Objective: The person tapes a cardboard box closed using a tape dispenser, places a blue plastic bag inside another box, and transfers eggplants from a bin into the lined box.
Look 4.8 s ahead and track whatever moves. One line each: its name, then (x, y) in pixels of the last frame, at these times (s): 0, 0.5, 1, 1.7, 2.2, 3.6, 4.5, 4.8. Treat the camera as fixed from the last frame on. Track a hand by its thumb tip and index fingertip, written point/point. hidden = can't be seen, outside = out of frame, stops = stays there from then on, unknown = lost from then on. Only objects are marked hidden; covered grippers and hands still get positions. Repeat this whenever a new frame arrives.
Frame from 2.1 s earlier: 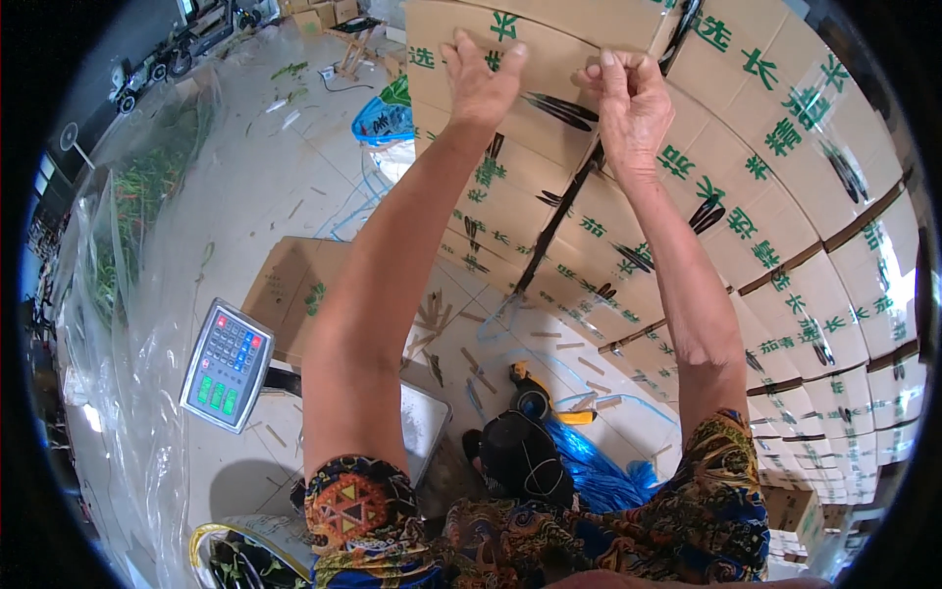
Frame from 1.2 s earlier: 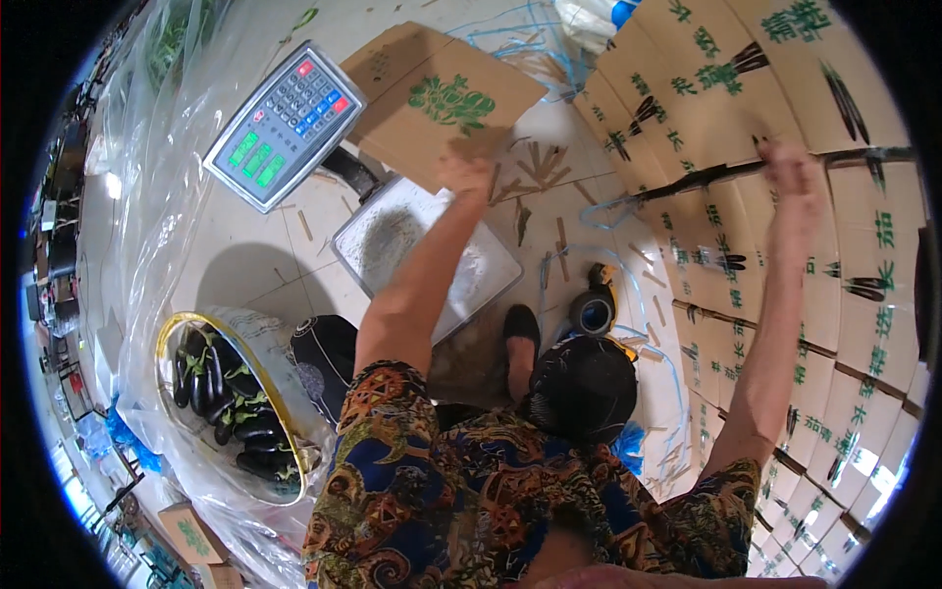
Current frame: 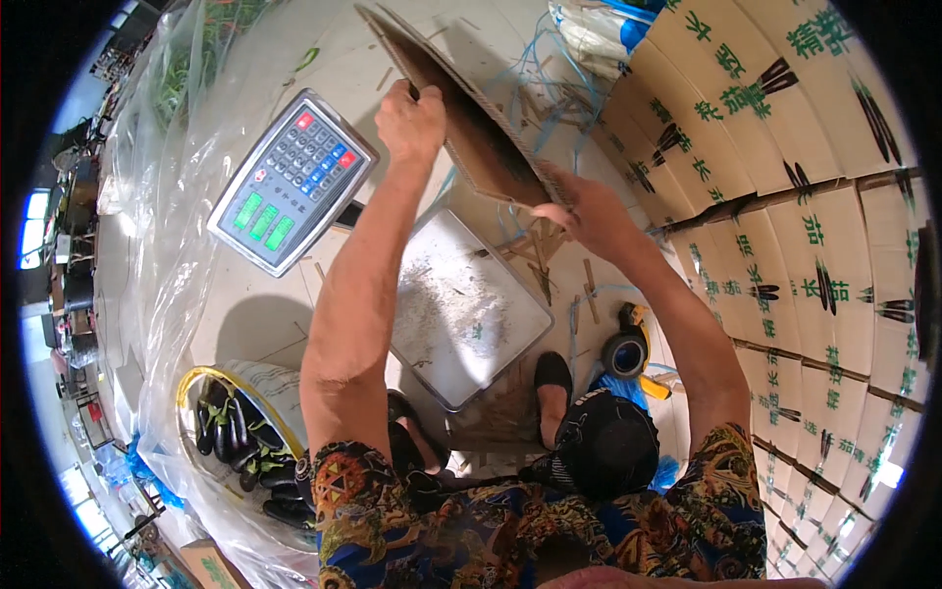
brown cardboard box with green print: (486, 118) (551, 168) (540, 155) (596, 209) (593, 201) (799, 487) (453, 431) (474, 396)
flattened cardboard carton: (449, 118) (427, 126) (431, 124) (414, 134) (406, 143) hidden (594, 195) (594, 195)
left hand: (428, 89)/(416, 93) (411, 89)/(394, 92) (446, 135)/(433, 133) (432, 125)/(402, 119) (439, 149)/(391, 150) (434, 185)/(442, 180) (311, 323)/(269, 237) (299, 305)/(259, 223)
right hand: (538, 216)/(549, 170) (632, 251)/(641, 237) (584, 229)/(605, 232) (644, 311)/(649, 294) (645, 310)/(649, 290) (771, 560)/(793, 531) (530, 541)/(536, 470) (574, 468)/(589, 451)

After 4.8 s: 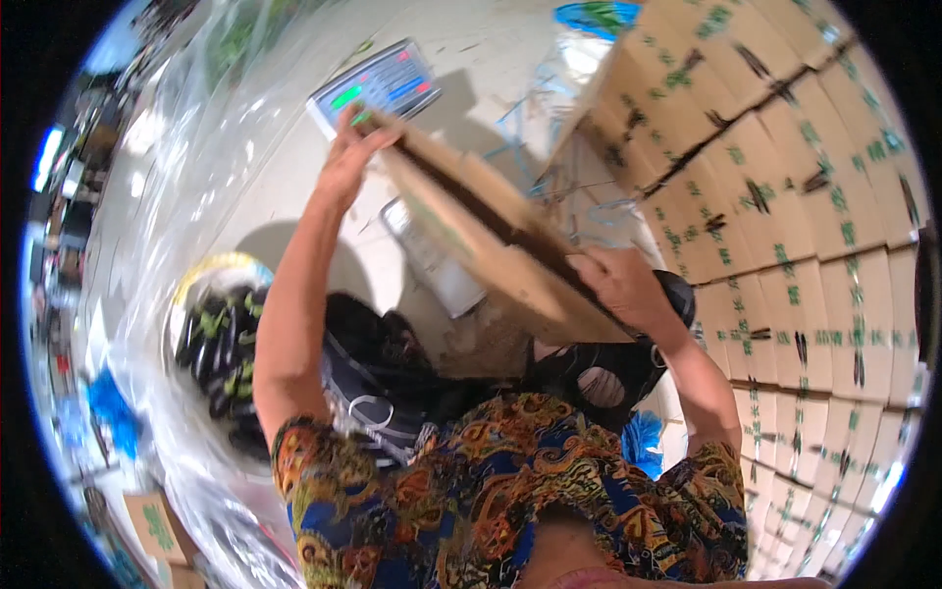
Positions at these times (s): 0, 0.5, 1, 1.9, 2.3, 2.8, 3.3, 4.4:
brown cardboard box with green print: (493, 236) (476, 264) (478, 224) (468, 227) (478, 225) (475, 233) (458, 231) (445, 237)
left hand: (392, 136)/(360, 108) (369, 232)/(351, 234) (413, 242)/(413, 236) (290, 203)/(341, 184) (411, 167)/(388, 161) (376, 164)/(388, 170) (380, 172)/(383, 176) (351, 175)/(355, 178)
right hand: (575, 263)/(584, 271) (486, 187)/(489, 184) (506, 154)/(517, 150) (458, 258)/(436, 213) (501, 180)/(486, 154) (499, 276)/(514, 204) (499, 203)/(517, 165) (583, 193)/(584, 192)

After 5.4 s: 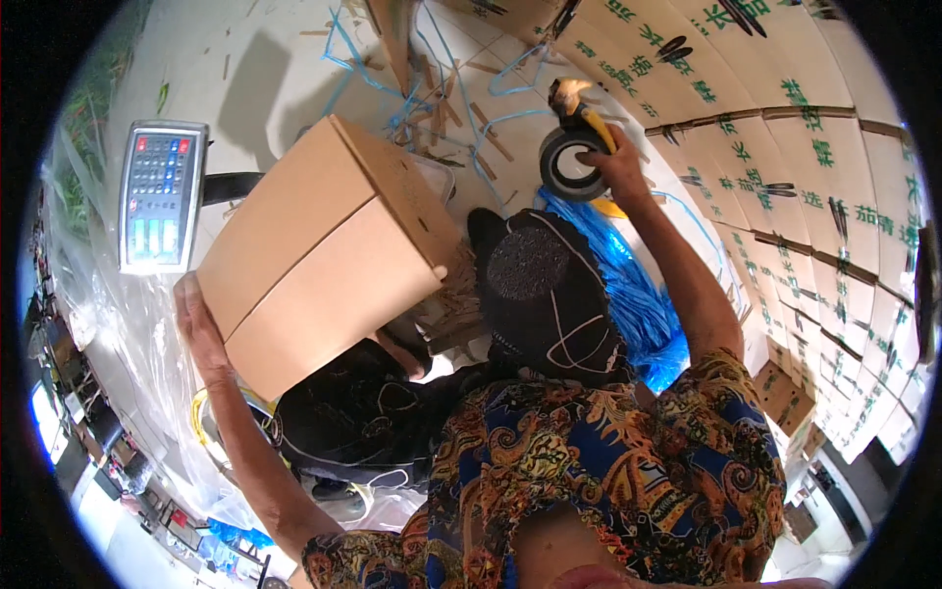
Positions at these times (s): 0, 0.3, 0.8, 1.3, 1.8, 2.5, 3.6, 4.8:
brown cardboard box with green print: (324, 253) (315, 233) (321, 239) (315, 261) (271, 326) (271, 326) (352, 229) (313, 281)
yellow tape dispenser: (578, 144) (550, 113) (156, 427) (195, 345) (199, 338) (198, 349) (227, 323) (233, 318)
left hand: (221, 294)/(200, 266) (193, 257)/(206, 250) (214, 240)/(224, 234) (211, 236)/(222, 227) (191, 289)/(227, 283) (195, 293)/(215, 299) (284, 259)/(300, 272) (229, 237)/(206, 224)
right hand: (580, 158)/(589, 134) (614, 126)/(613, 53) (264, 317)/(216, 185) (294, 291)/(243, 224) (294, 286)/(238, 237) (284, 323)/(228, 258) (278, 308)/(232, 273) (276, 310)/(226, 273)

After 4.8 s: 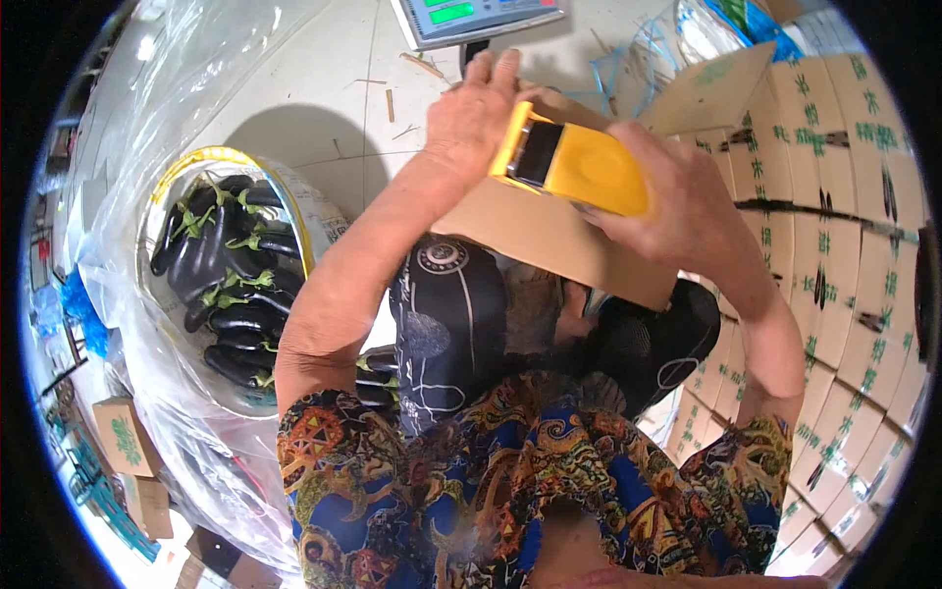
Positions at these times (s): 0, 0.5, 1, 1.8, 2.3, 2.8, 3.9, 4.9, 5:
brown cardboard box with green print: (559, 206) (570, 195) (574, 200) (567, 196) (551, 195) (547, 194) (567, 179) (537, 192) (506, 180)
yellow tape dispenser: (571, 165) (714, 258) (684, 257) (683, 290) (676, 282) (652, 248) (657, 285) stops
left hand: (529, 100)/(513, 66) (507, 96)/(496, 66) (504, 87)/(488, 62) (491, 87)/(483, 60) (470, 79)/(467, 56) (463, 74)/(459, 56) (461, 75)/(453, 57) (490, 121)/(447, 95) (453, 126)/(434, 121)
right hand: (603, 206)/(616, 145) (718, 288)/(736, 250) (675, 288)/(696, 244) (674, 317)/(690, 287) (686, 314)/(693, 283) (659, 263)/(658, 245) (626, 166)/(637, 145) (541, 319)/(541, 298) (539, 275)/(553, 236)

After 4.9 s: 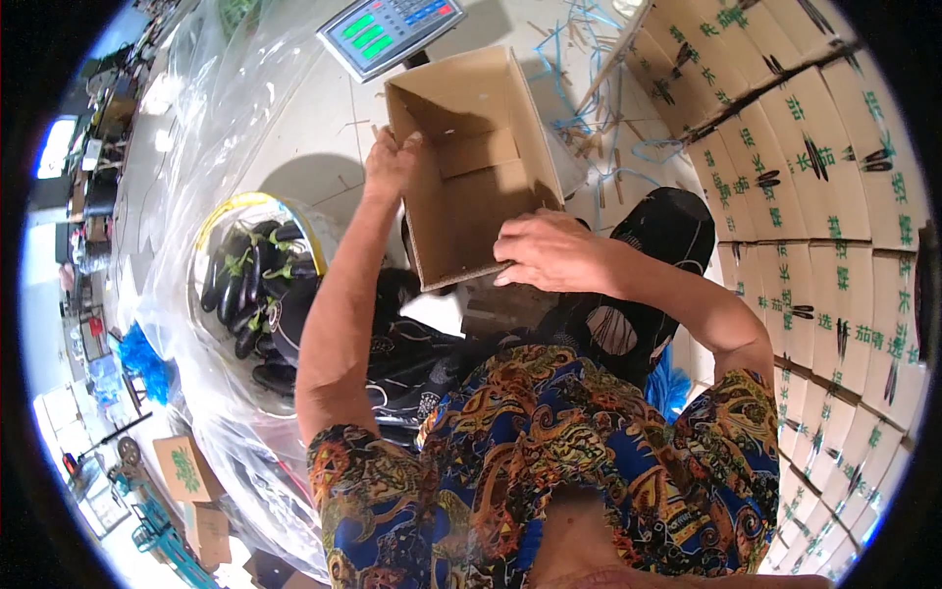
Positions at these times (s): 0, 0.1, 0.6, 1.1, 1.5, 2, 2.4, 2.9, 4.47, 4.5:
brown cardboard box with green print: (471, 165) (453, 169) (484, 203) (521, 195) (506, 206) (487, 188) (493, 177) (493, 175) (422, 172) (422, 172)
blue plastic bag: hidden hidden hidden hidden hidden hidden (619, 362) (641, 352) (555, 180) (549, 179)
left hand: (418, 123)/(387, 118) (397, 140)/(387, 144) (406, 184)/(392, 180) (439, 177)/(442, 156) (420, 200)/(401, 173) (461, 297)/(483, 273) (474, 284)/(485, 259) (477, 275)/(481, 244) (402, 59)/(415, 57) (397, 57)/(410, 55)
right hand: (516, 281)/(511, 261) (490, 232)/(486, 191) (588, 148)/(578, 162) (587, 174)/(603, 166) (634, 155)/(640, 144) (631, 355)/(642, 345) (613, 364)/(622, 366) (670, 330)/(664, 333) (693, 240)/(684, 231) (690, 244)/(682, 234)

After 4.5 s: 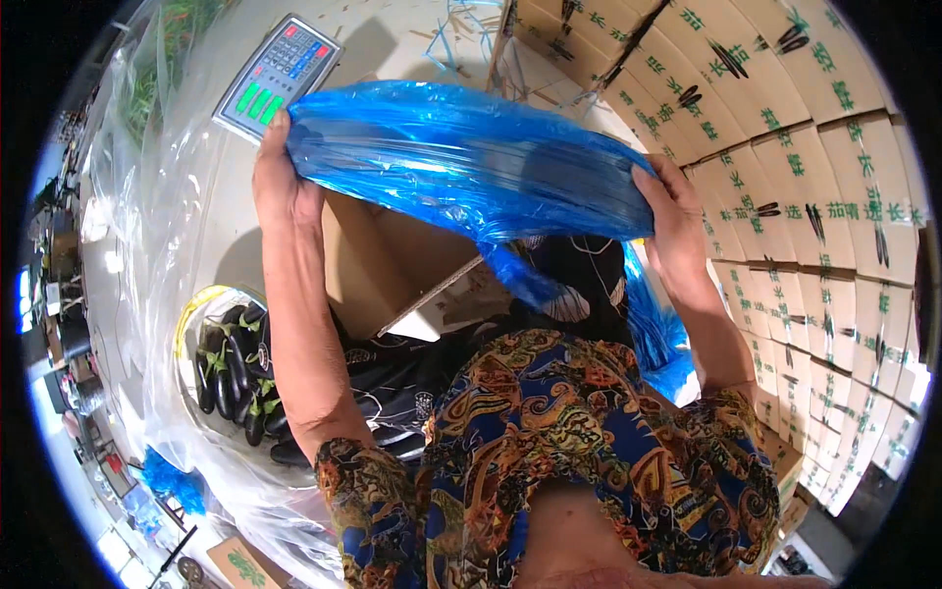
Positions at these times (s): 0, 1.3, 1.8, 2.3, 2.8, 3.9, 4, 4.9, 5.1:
blue plastic bag: (471, 165) (417, 214) (459, 196) (507, 211) (501, 208) (481, 240) (475, 238) (409, 175) (416, 182)
left hand: (277, 111)/(290, 103) (400, 68)/(382, 20) (322, 188)/(321, 191) (365, 219)/(360, 178) (441, 103)/(447, 93) (456, 153)/(452, 138) (418, 145)/(423, 143) (278, 111)/(298, 91) (305, 117)/(315, 105)
right hand: (640, 169)/(628, 163) (407, 38)/(397, 30) (594, 13)/(581, 10) (594, 6)/outside (538, 100)/(540, 89) (500, 155)/(499, 139) (527, 192)/(520, 181) (421, 105)/(390, 120) (414, 130)/(407, 127)

